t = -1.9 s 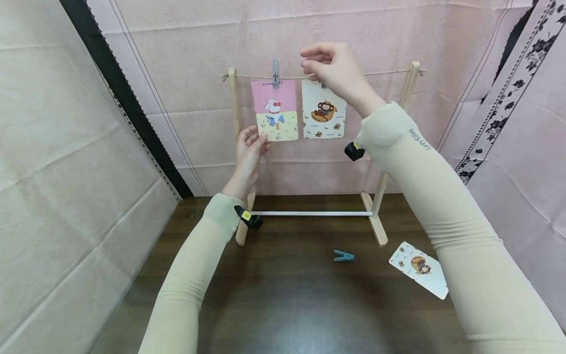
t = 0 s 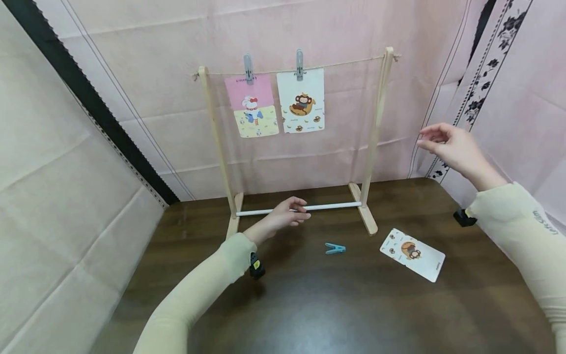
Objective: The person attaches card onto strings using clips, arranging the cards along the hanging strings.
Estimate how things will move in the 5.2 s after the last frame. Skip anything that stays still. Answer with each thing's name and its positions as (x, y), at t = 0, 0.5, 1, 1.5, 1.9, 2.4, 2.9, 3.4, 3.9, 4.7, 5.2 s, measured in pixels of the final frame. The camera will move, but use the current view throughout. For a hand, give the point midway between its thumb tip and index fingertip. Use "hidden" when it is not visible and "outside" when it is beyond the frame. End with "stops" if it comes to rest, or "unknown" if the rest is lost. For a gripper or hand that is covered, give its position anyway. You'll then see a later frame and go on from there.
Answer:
blue clothespin: (335, 249) (335, 249) (335, 249) (336, 249) (337, 249) (336, 248) (335, 247) (334, 243) (333, 234) (332, 206) (334, 190)
white monkey card: (412, 254) (412, 254) (412, 254) (406, 253) (406, 254) (408, 250) (411, 250) (414, 250) (418, 250) (420, 245) (422, 242)
left hand: (306, 209) (317, 220) (325, 233) (331, 242) (333, 246) (332, 249) (331, 247) (331, 239) (330, 226) (329, 200) (331, 185)
right hand: (416, 138) (416, 195) (424, 236) (423, 248) (422, 252) (422, 251) (423, 252) (422, 249) (422, 250) (425, 238) (425, 234)

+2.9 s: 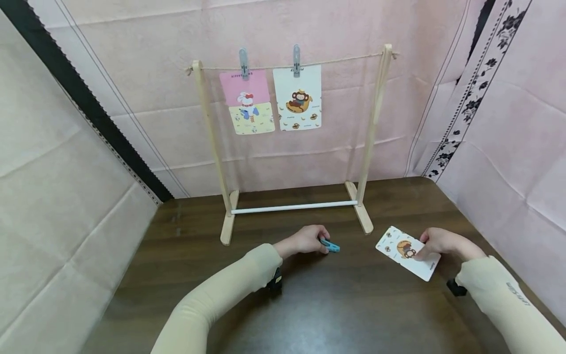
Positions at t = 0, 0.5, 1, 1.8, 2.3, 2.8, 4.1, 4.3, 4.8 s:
blue clothespin: (331, 246) (330, 242) (329, 234) (328, 205) (330, 189) (329, 171) (324, 92) (325, 80) (329, 65)
white monkey card: (408, 253) (409, 252) (410, 250) (410, 242) (411, 238) (404, 224) (378, 154) (373, 142) (360, 121)
left hand: (327, 246) (326, 238) (326, 225) (325, 199) (328, 184) (326, 164) (318, 81) (319, 70) (323, 55)
right hand: (418, 251) (418, 248) (418, 250) (420, 238) (421, 234) (412, 220) (388, 159) (382, 148) (370, 129)

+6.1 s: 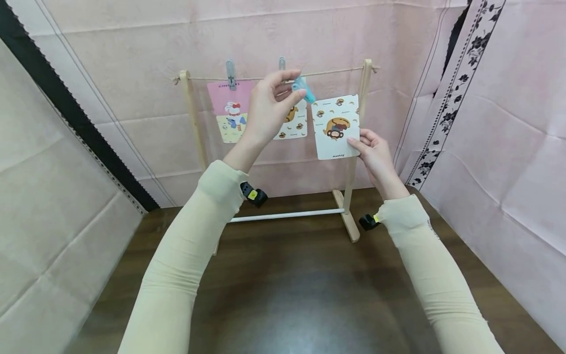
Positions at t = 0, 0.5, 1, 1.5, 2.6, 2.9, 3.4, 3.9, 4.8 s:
blue clothespin: (305, 90) (306, 73) (312, 67) (314, 68) (299, 70) (296, 71) (298, 70) stops
white monkey card: (336, 127) (339, 125) (338, 123) (335, 122) (333, 111) (330, 107) (326, 108) (330, 103) (330, 97)
left hand: (301, 80) (299, 66) (308, 58) (311, 61) (294, 67) (291, 68) (291, 65) stops
right hand: (347, 134) (349, 133) (348, 130) (345, 129) (342, 120) (338, 118) (335, 114) (337, 112) (342, 94)

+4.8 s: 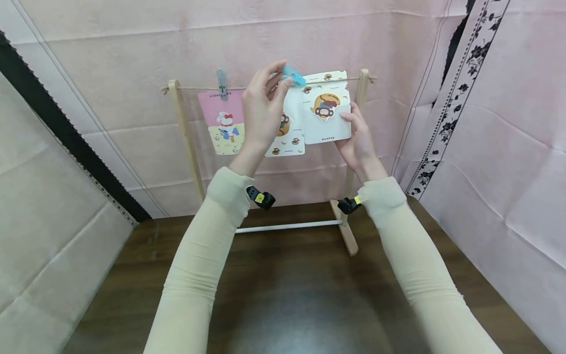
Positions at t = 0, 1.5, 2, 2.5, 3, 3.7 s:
blue clothespin: (294, 77) (301, 77) (303, 77) (304, 81) (306, 84) (305, 77)
left hand: (287, 71) (294, 65) (297, 65) (300, 66) (303, 69) (297, 72)

